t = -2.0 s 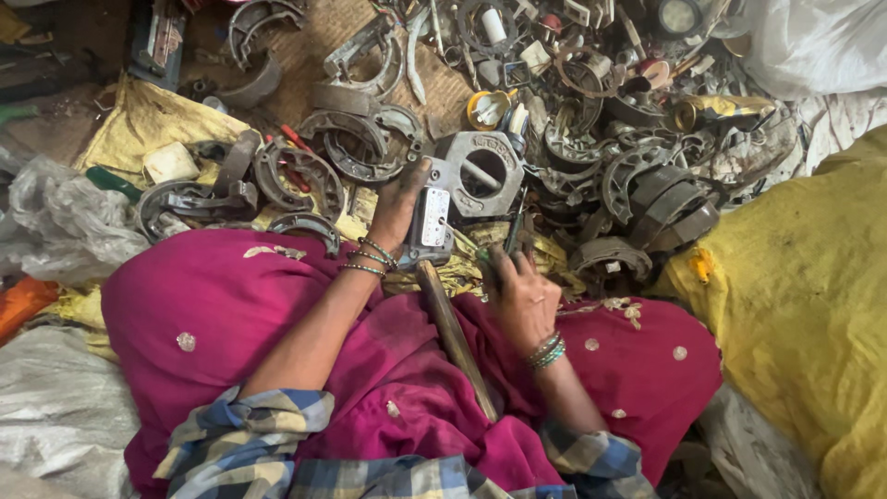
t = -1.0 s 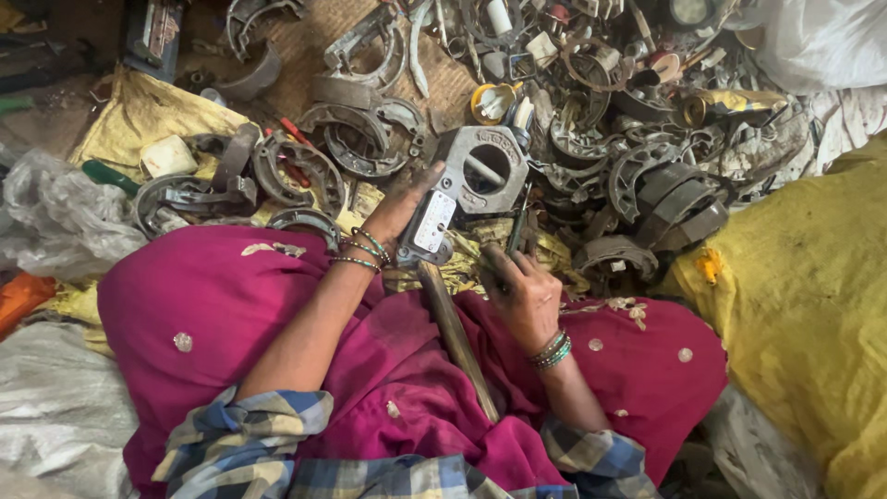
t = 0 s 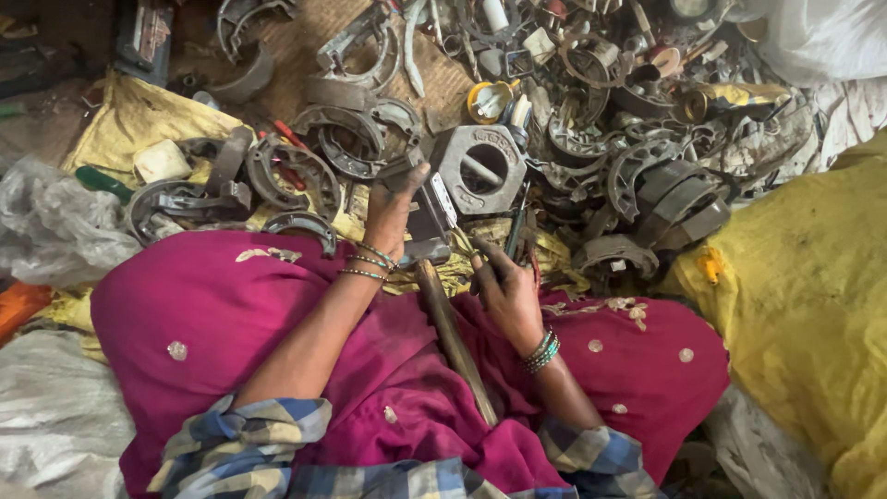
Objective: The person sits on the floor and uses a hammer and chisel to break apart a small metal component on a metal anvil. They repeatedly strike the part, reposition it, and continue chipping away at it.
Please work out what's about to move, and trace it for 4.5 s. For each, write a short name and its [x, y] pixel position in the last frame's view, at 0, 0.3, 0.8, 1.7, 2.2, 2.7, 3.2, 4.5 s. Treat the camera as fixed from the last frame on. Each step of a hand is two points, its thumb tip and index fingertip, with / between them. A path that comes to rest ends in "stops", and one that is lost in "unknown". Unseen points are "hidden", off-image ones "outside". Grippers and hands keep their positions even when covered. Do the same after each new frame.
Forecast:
gray ribbed metal component with white label: [423, 207] [423, 206] [424, 206] [452, 205] [472, 186] [486, 186] [490, 183] [501, 175]
green-handled screwdriver used as a chisel: [473, 254] [474, 252] [471, 247] [496, 241] [521, 226] [532, 228] [525, 217] [546, 196]
left hand: [424, 171]/[422, 169] [428, 176]/[422, 167] [432, 176]/[420, 166] [469, 186]/[447, 174] [495, 171]/[474, 142] [496, 166]/[487, 160] [466, 215]/[485, 162] [476, 190]/[501, 165]
right hand: [476, 259]/[477, 238] [476, 258]/[477, 239] [476, 257]/[476, 238] [501, 253]/[495, 244] [517, 246]/[523, 216] [531, 236]/[540, 219] [523, 227]/[542, 206] [559, 205]/[587, 184]

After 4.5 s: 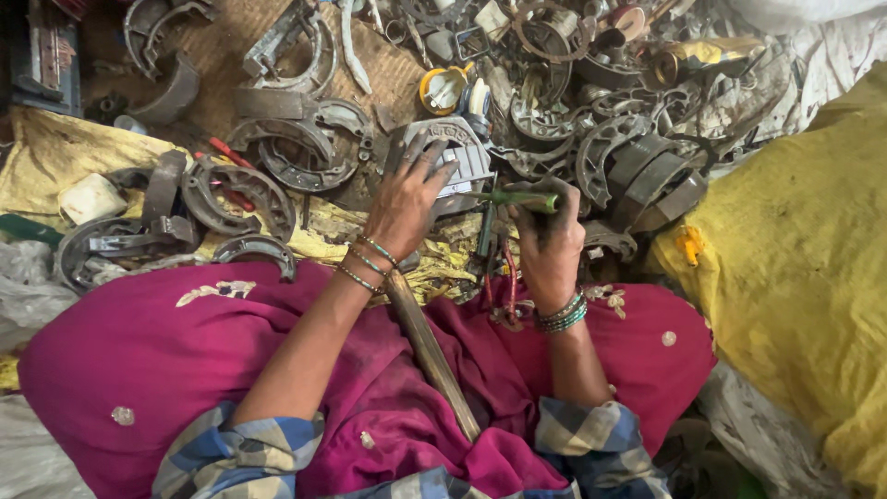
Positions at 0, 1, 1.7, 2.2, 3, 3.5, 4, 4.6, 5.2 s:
gray ribbed metal component with white label: [455, 175] [449, 167] [458, 177] [467, 194] [467, 210] [458, 193] [450, 189] [459, 174] [460, 172]
green-handled screwdriver used as a chisel: [502, 197] [481, 195] [469, 173] [444, 169] [449, 188] [425, 176] [396, 157] [417, 143] [428, 147]
left hand: [430, 193]/[453, 163] [457, 193]/[472, 181] [461, 190]/[463, 175] [465, 190]/[452, 183] [473, 201]/[462, 194] [459, 182]/[443, 179] [423, 176]/[408, 175] [447, 157]/[434, 154] [442, 163]/[437, 151]
right hand: [517, 204]/[543, 180] [495, 225]/[528, 191] [413, 306]/[422, 317] [407, 317]/[420, 313] [451, 246]/[447, 227] [444, 245]/[457, 211] [481, 198]/[492, 152] [488, 174]/[499, 170] [496, 173]/[490, 175]

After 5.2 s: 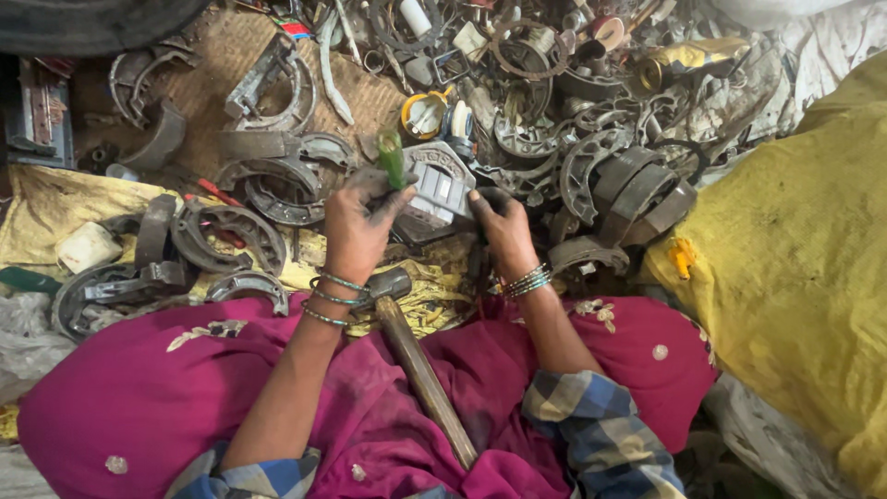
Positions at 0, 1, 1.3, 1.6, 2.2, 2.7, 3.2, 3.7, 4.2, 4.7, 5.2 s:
green-handled screwdriver used as a chisel: [396, 177] [411, 187] [408, 193] [408, 189] [410, 196] [420, 206] [419, 199] [415, 199] [425, 205] [439, 224] [439, 220]
hammer with wooden handle: [416, 365] [416, 365] [416, 365] [416, 365] [416, 365] [416, 365] [416, 365] [416, 365] [416, 365] [418, 378] [461, 395]
left hand: [412, 193]/[406, 180] [427, 209]/[420, 198] [430, 206]/[411, 191] [428, 206]/[412, 185] [431, 205]/[420, 197] [438, 217]/[430, 205] [441, 209]/[417, 167] [444, 204]/[433, 191] [446, 214]/[434, 197] [442, 234]/[441, 209] [445, 232]/[443, 200]
right hand: [475, 194]/[470, 195] [475, 203]/[477, 208] [475, 202]/[477, 207] [475, 203]/[477, 206] [475, 202]/[480, 204] [475, 201]/[481, 205] [475, 201]/[482, 201] [474, 201]/[483, 199] [473, 206]/[492, 193] [399, 345]/[408, 345] [430, 378]/[445, 346]

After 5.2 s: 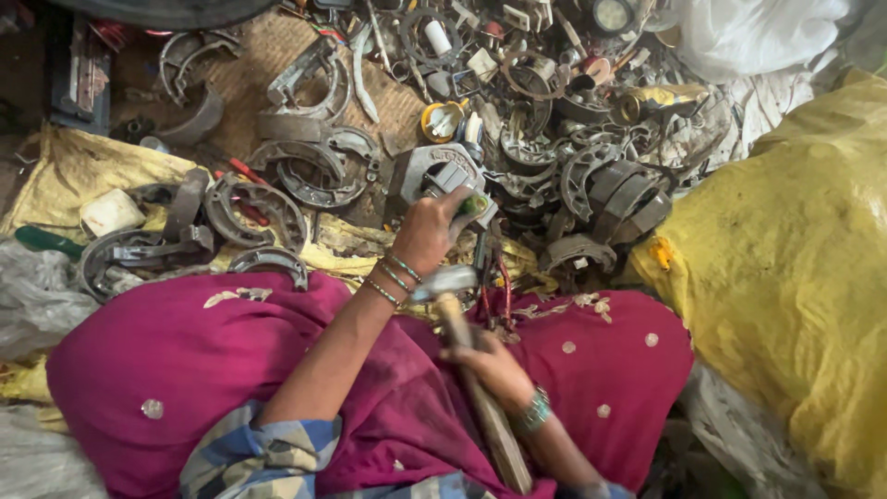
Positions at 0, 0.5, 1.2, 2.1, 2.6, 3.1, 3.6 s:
green-handled screwdriver used as a chisel: [467, 208] [473, 214] [475, 212] [468, 213] [402, 163] [379, 190] [376, 191]
hammer with wooden handle: [474, 371] [583, 315] [534, 300] [559, 298] [531, 312] [475, 355] [519, 334]
left hand: [474, 217]/[475, 189] [476, 219]/[480, 199] [477, 222]/[482, 202] [470, 215]/[469, 200] [424, 172]/[404, 166] [379, 199]/[360, 194] [373, 203]/[348, 191]
right hand: [450, 351]/[459, 330] [541, 328]/[578, 295] [512, 297]/[553, 252] [519, 309]/[564, 265] [508, 310]/[523, 271] [447, 320]/[459, 330] [613, 320]/[607, 291]

